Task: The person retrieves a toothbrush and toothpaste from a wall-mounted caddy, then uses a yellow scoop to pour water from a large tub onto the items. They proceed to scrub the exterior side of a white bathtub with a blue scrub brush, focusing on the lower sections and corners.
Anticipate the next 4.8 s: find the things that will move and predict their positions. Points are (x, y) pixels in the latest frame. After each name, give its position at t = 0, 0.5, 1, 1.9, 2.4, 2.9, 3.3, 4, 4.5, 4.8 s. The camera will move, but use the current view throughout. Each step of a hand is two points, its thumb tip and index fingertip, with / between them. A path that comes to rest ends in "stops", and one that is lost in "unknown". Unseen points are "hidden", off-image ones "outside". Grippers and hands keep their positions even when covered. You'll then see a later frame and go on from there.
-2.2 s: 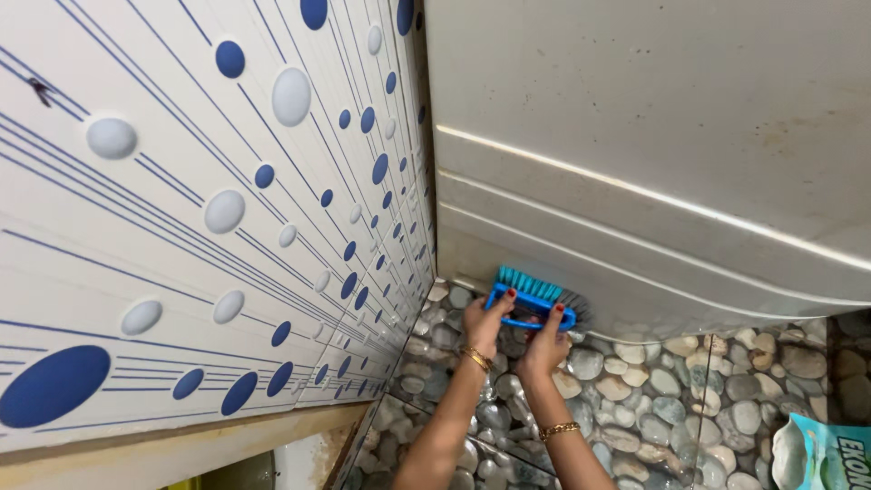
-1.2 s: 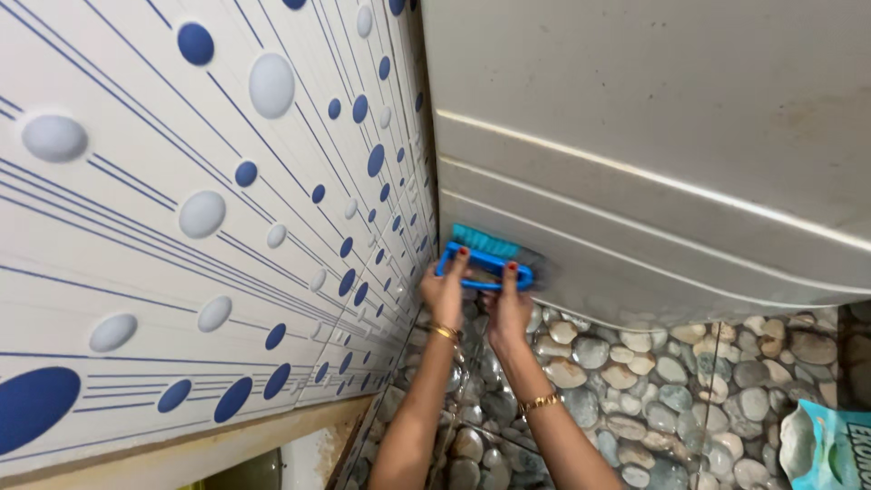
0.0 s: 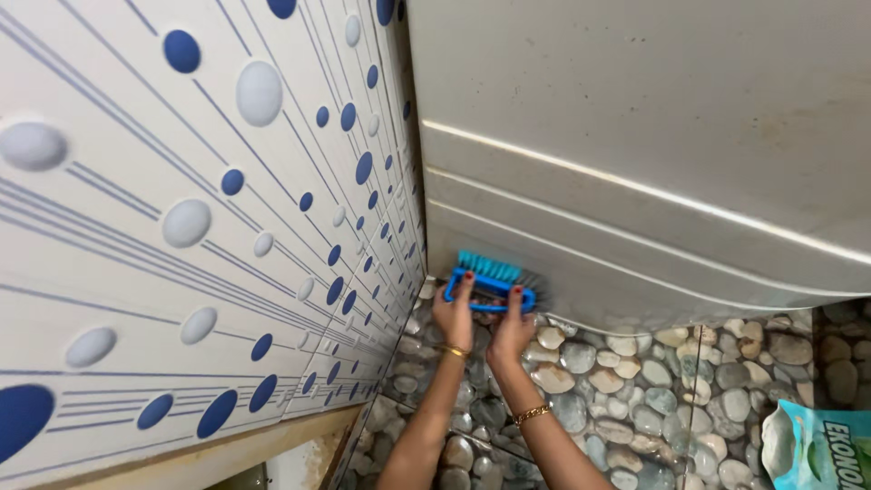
blue scrub brush: (490, 283) (478, 290) (475, 275) (485, 300) (474, 292) (461, 290) (487, 295) (491, 298) (486, 299) (477, 291)
left hand: (469, 275)/(461, 282) (459, 276)/(454, 285) (449, 260)/(439, 268) (466, 286)/(457, 295) (457, 274)/(456, 286) (443, 271)/(442, 286) (469, 276)/(459, 287) (474, 277)/(457, 288) (470, 279)/(461, 289) (460, 271)/(442, 278)
right hand: (519, 289)/(512, 292) (504, 291)/(490, 303) (504, 278)/(490, 288) (512, 302)/(497, 317) (504, 290)/(488, 305) (488, 288)/(472, 301) (518, 294)/(500, 307) (522, 301)/(500, 311) (516, 301)/(495, 312) (508, 294)/(488, 303)

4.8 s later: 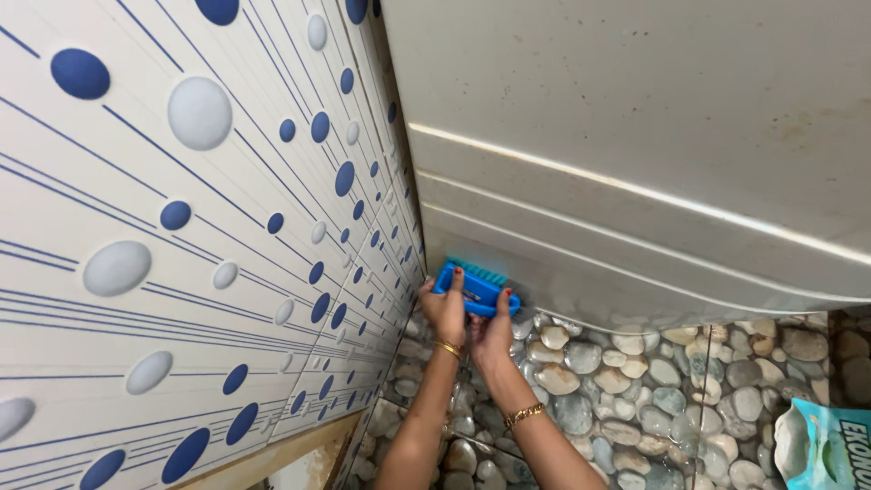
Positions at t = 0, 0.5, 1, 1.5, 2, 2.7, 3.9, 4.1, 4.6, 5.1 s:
blue scrub brush: (478, 289) (491, 299) (460, 288) (480, 279) (471, 287) (464, 266) (465, 279) (469, 288) (474, 276) (502, 287)
left hand: (460, 268)/(442, 276) (473, 276)/(462, 286) (442, 270)/(442, 280) (456, 264)/(441, 267) (448, 268)/(449, 277) (443, 251)/(433, 255) (446, 263)/(437, 270) (452, 271)/(446, 276) (453, 261)/(429, 266) (483, 270)/(471, 271)
right hand: (509, 291)/(489, 300) (520, 301)/(501, 309) (488, 290)/(474, 300) (512, 286)/(487, 292) (500, 285)/(485, 296) (495, 268)/(478, 277) (494, 279)/(478, 291) (498, 287)/(482, 297) (503, 277)/(483, 288) (538, 289)/(515, 292)

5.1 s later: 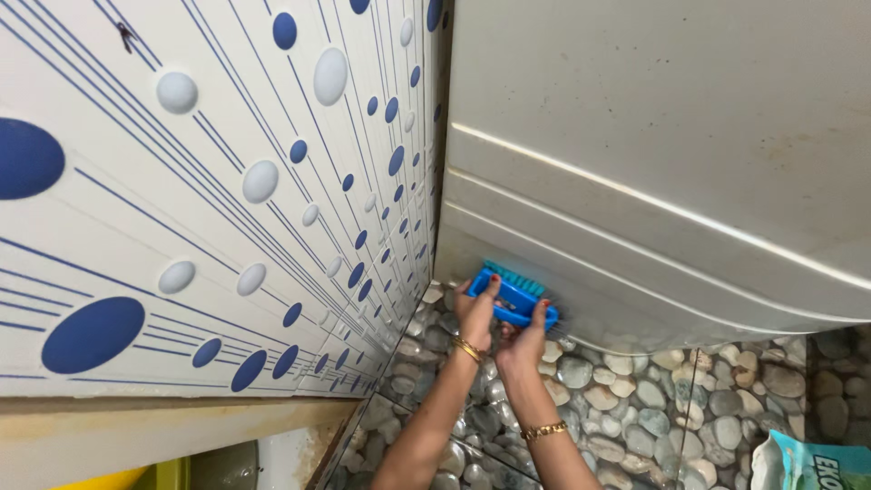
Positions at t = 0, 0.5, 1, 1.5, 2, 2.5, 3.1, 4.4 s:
blue scrub brush: (513, 297) (472, 272) (492, 304) (491, 276) (515, 293) (467, 276) (542, 296) (537, 324)
left hand: (497, 278)/(484, 279) (452, 252)/(448, 256) (476, 287)/(472, 293) (471, 260)/(452, 259) (493, 271)/(490, 275) (447, 258)/(443, 261) (517, 281)/(505, 280) (513, 304)/(514, 313)
right hand: (547, 301)/(524, 303) (502, 275)/(482, 283) (521, 307)/(505, 315) (524, 283)/(505, 284) (550, 296)/(528, 300) (496, 281)/(477, 294) (578, 305)/(554, 307) (564, 322)/(553, 333)

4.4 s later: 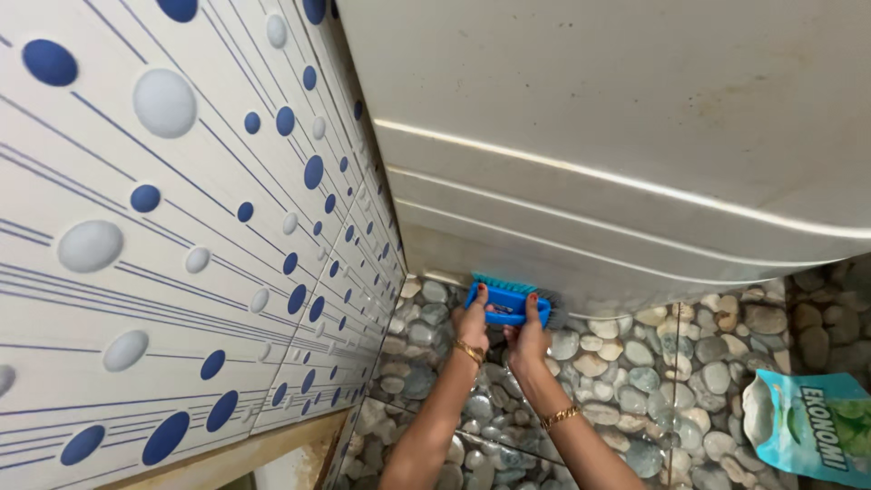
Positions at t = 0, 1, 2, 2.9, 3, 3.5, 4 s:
blue scrub brush: (508, 301) (459, 297) (557, 317) (561, 327) (572, 321) (458, 269) (418, 280)
left hand: (482, 284)/(485, 293) (440, 279)/(441, 289) (523, 311)/(523, 310) (529, 315)/(531, 319) (537, 310)/(534, 309) (423, 260)/(427, 264) (391, 271)/(399, 282)
right hand: (533, 295)/(524, 308) (482, 296)/(469, 310) (590, 325)/(578, 328) (593, 330)/(582, 333) (609, 327)/(599, 324) (492, 272)/(477, 287) (440, 280)/(437, 288)

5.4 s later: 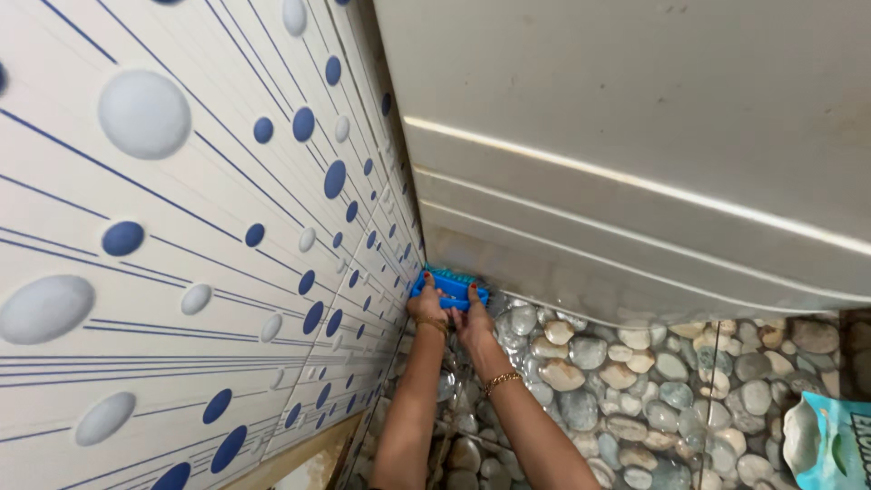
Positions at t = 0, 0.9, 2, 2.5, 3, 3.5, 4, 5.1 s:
blue scrub brush: (450, 289) (458, 302) (490, 297) (448, 282) (464, 283) (563, 317) (564, 343) (600, 348)
left hand: (428, 274)/(434, 288) (435, 289)/(445, 300) (461, 286)/(463, 292) (420, 273)/(424, 280) (432, 269)/(434, 280) (529, 299)/(534, 306) (531, 330)/(536, 342) (577, 334)/(571, 336)
right hand: (473, 284)/(463, 295) (479, 298)/(472, 310) (508, 312)/(511, 311) (467, 293)/(466, 297) (487, 290)/(476, 297) (590, 325)/(580, 330) (587, 351)/(581, 354) (627, 350)/(617, 356)

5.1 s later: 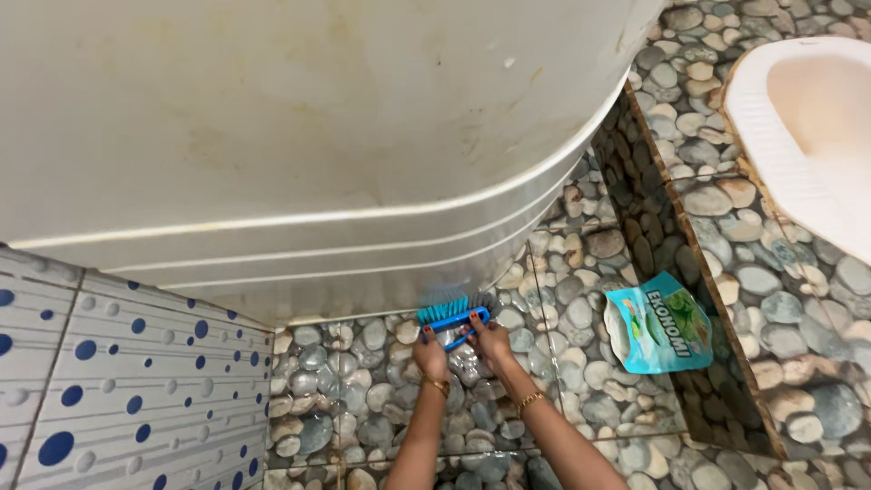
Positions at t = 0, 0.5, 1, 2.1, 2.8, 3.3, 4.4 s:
blue scrub brush: (453, 321) (440, 320) (514, 291) (470, 305) (447, 317) (459, 315) (484, 298)
left hand: (427, 320)/(429, 322) (410, 323)/(409, 326) (456, 295)/(456, 286) (353, 216)/(337, 225) (347, 216)/(331, 224) (350, 218)/(333, 223) (356, 219)/(337, 227)
right hand: (473, 312)/(471, 321) (461, 315)/(463, 324) (526, 282)/(524, 288) (478, 297)/(495, 296) (451, 313)/(458, 316) (461, 308)/(469, 309) (482, 300)/(494, 303)

